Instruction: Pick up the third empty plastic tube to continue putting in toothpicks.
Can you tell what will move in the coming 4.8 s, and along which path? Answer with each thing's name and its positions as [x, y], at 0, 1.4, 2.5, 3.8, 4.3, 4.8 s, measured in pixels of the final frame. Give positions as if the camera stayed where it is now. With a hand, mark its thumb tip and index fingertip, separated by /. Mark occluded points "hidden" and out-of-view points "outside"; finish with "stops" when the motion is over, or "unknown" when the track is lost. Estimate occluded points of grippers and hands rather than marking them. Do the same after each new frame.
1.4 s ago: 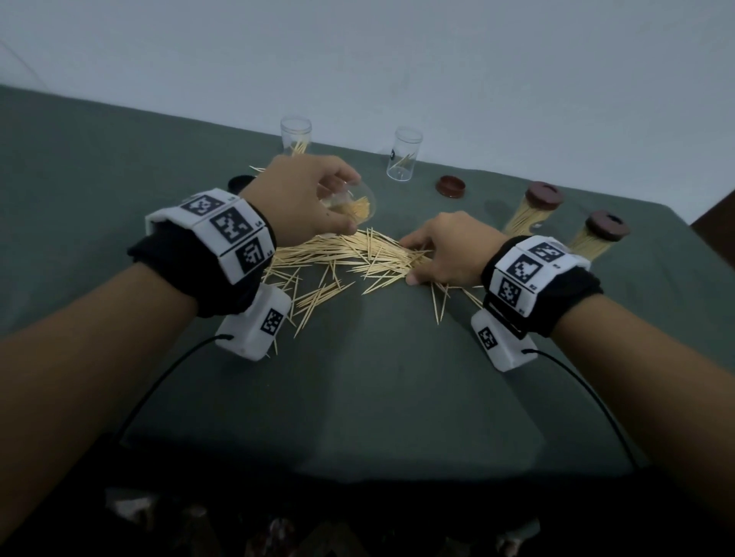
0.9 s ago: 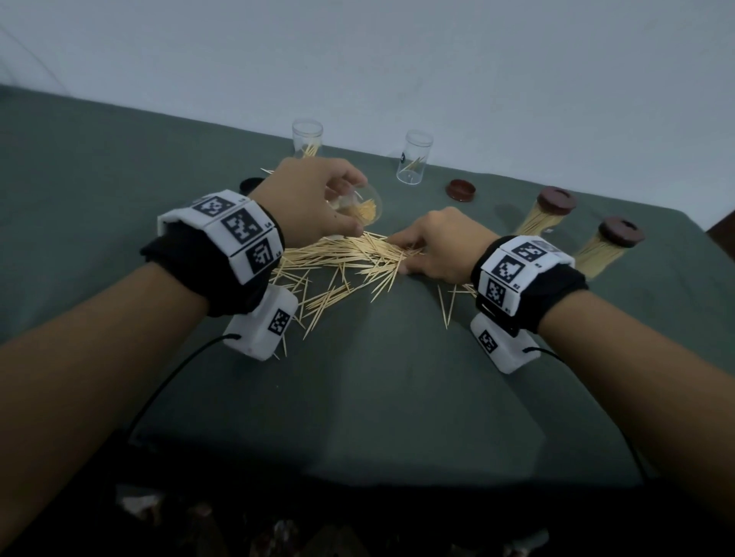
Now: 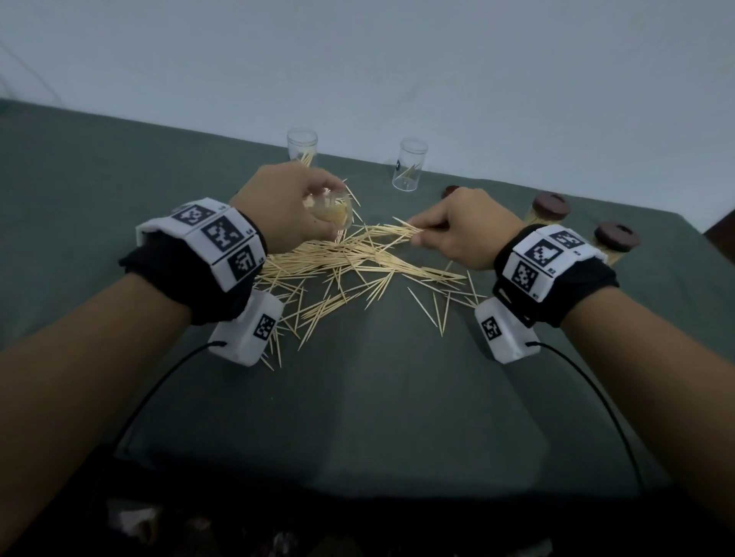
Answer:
clear plastic tube of toothpicks: [330, 211] [353, 224] [356, 228] [365, 227] [369, 236] [366, 233]
small bunch of toothpicks: [396, 232] [368, 223] [372, 225] [375, 220] hidden hidden
single wooden toothpick: hidden hidden [429, 370] [429, 370] [425, 374] [421, 304]
left hand: [339, 233]/[344, 185] [379, 244]/[375, 201] [380, 247]/[373, 201] [384, 242]/[381, 196] [384, 254]/[383, 208] [379, 251]/[379, 204]
right hand: [412, 237]/[402, 229] [379, 223]/[370, 210] [383, 225]/[379, 219] [410, 211]/[382, 210] [427, 387]/[419, 368] [425, 316]/[430, 264]

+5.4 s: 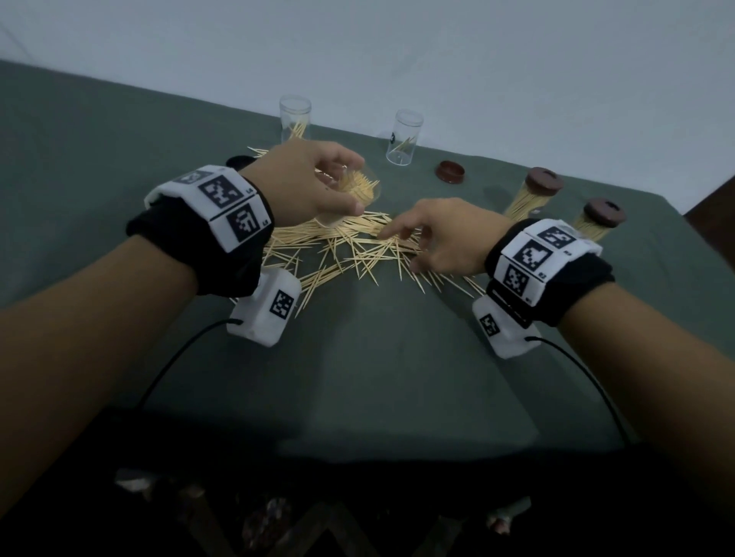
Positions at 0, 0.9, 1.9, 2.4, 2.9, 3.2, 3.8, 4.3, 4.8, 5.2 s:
clear plastic tube of toothpicks: [355, 191] [353, 185] [340, 175] [336, 174] [327, 178] [324, 189] [345, 194] [351, 197] [350, 193] [358, 193]
small bunch of toothpicks: hidden hidden [357, 227] [354, 226] [384, 210] [388, 196] [368, 199] [375, 199] [384, 192] [370, 188]
left hand: [367, 207]/[365, 161] [366, 205]/[364, 158] [356, 194]/[353, 149] [353, 195]/[349, 150] [340, 197]/[343, 147] [335, 208]/[341, 161] [363, 216]/[366, 167] [373, 218]/[373, 172] [373, 215]/[368, 170] [379, 215]/[376, 172]
right hand: [407, 266]/[376, 234] [375, 251]/[379, 244] [372, 242]/[360, 211] [375, 229]/[361, 225] [401, 217]/[389, 209] [404, 204]/[392, 196] [386, 204]/[372, 206] [375, 204]/[364, 190] [386, 197]/[372, 172] [381, 186]/[369, 173]

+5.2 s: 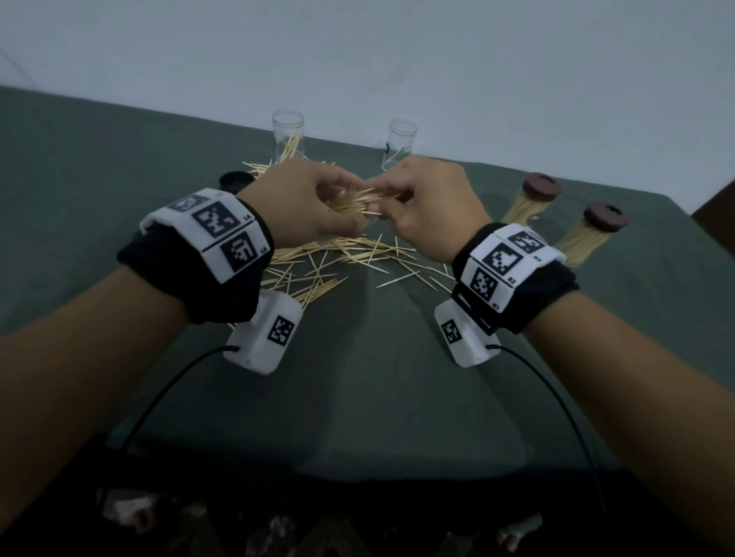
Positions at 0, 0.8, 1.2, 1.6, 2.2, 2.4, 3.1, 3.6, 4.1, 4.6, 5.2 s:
clear plastic tube of toothpicks: [348, 207] [349, 214] [347, 211] [346, 206] [348, 207] [351, 205] [354, 206] [358, 211] [347, 203] [340, 197] [331, 189]
left hand: [369, 228]/[366, 184] [373, 225]/[375, 188] [371, 220]/[368, 181] [365, 211]/[361, 173] [365, 224]/[362, 179] [366, 222]/[361, 177] [364, 233]/[365, 181] [367, 236]/[367, 187] [357, 226]/[355, 180] [351, 223]/[348, 175] [343, 214]/[339, 170]
right hand: [372, 199]/[359, 187] [382, 197]/[363, 157] [374, 191]/[362, 167] [410, 189]/[373, 173] [411, 209]/[359, 187] [413, 205]/[369, 162] [410, 216]/[362, 202] [446, 285]/[463, 264] [420, 282]/[414, 269] [396, 254]/[380, 243] [370, 263]/[354, 235]

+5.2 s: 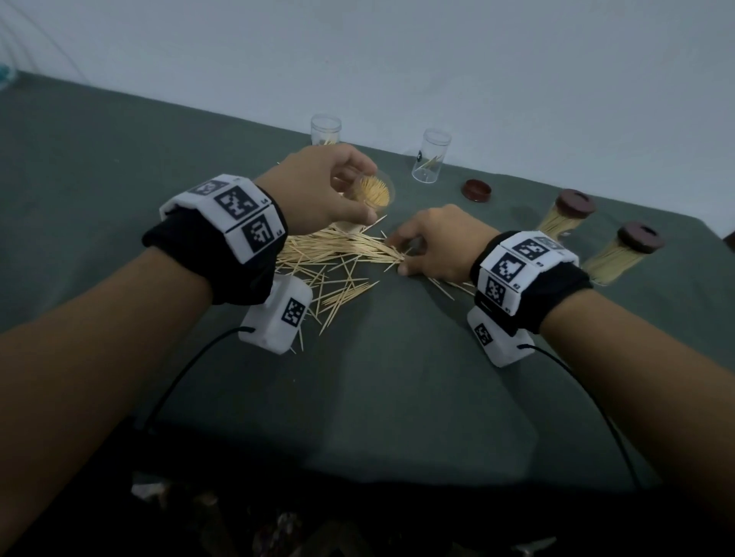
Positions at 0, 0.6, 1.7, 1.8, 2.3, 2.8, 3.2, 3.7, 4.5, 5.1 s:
clear plastic tube of toothpicks: [370, 194] [368, 192] [348, 190] [345, 190] [351, 205] [366, 202] [370, 207] [364, 199] [372, 207] [373, 206]
small bunch of toothpicks: [379, 250] [379, 250] [396, 237] [403, 227] [390, 211] [378, 199] [385, 205] [385, 200] [378, 200] [379, 198]
left hand: [381, 219]/[377, 176] [379, 216]/[374, 173] [358, 213]/[359, 167] [354, 212]/[357, 164] [365, 227]/[375, 178] [382, 222]/[381, 174] [389, 228]/[389, 184] [383, 217]/[376, 176] [390, 224]/[389, 182] [395, 222]/[396, 182]
right hand: [400, 268]/[385, 240] [412, 261]/[397, 236] [417, 243]/[407, 238] [422, 234]/[414, 228] [407, 215]/[397, 212] [392, 204]/[384, 201] [401, 205]/[383, 197] [406, 198]/[402, 206] [391, 199]/[381, 189] [388, 194]/[383, 183]

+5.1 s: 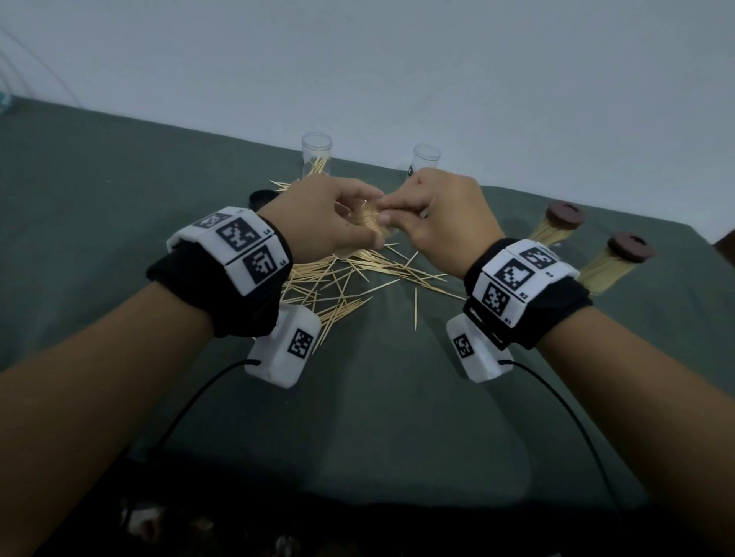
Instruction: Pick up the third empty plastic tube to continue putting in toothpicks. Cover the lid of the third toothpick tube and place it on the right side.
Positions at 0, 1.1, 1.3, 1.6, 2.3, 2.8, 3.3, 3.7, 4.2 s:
clear plastic tube of toothpicks: [364, 224] [370, 228] [358, 218] [357, 219] [309, 185] [170, 155] [137, 171] [189, 159] [339, 184]
black round lid: hidden hidden hidden hidden hidden [177, 254] [173, 253] [237, 165] [369, 173]
left hand: [386, 240]/[386, 200] [392, 236]/[391, 198] [379, 222]/[373, 188] [377, 232]/[372, 191] [325, 214]/[322, 163] [193, 175]/[179, 129] [165, 187]/[146, 143] [217, 170]/[197, 125] [363, 206]/[348, 166]
right hand: [379, 212]/[374, 201] [395, 202]/[382, 191] [404, 215]/[374, 176] [418, 238]/[372, 193] [375, 205]/[326, 193] [234, 193]/[216, 199] [176, 264]/[177, 241] [245, 189]/[239, 155] [367, 188]/[370, 156]

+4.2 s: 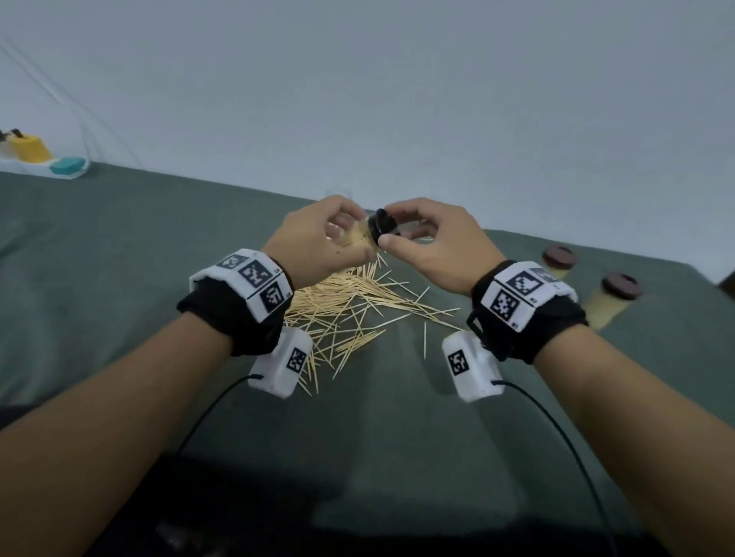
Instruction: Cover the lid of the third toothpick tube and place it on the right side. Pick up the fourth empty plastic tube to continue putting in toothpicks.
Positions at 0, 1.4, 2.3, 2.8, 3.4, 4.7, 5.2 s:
clear plastic tube of toothpicks: [357, 234] [463, 227] [500, 251] stops
black round lid: [381, 226] [471, 187] [507, 224] stops
nearly empty clear plastic tube: hidden hidden [440, 220] [429, 215] [298, 210] [258, 205] [239, 205]
left hand: [377, 252]/[364, 219] [454, 270]/[449, 190] [449, 219]/[436, 211] [438, 209]/[429, 209] [312, 223]/[300, 195] [270, 218]/[261, 188] [251, 218]/[238, 193]
right hand: [380, 237]/[383, 211] [465, 272]/[471, 185] [494, 239]/[511, 231] [493, 202]/[502, 181] [357, 239]/[355, 242] [300, 243]/[307, 249] [263, 292]/[263, 288]

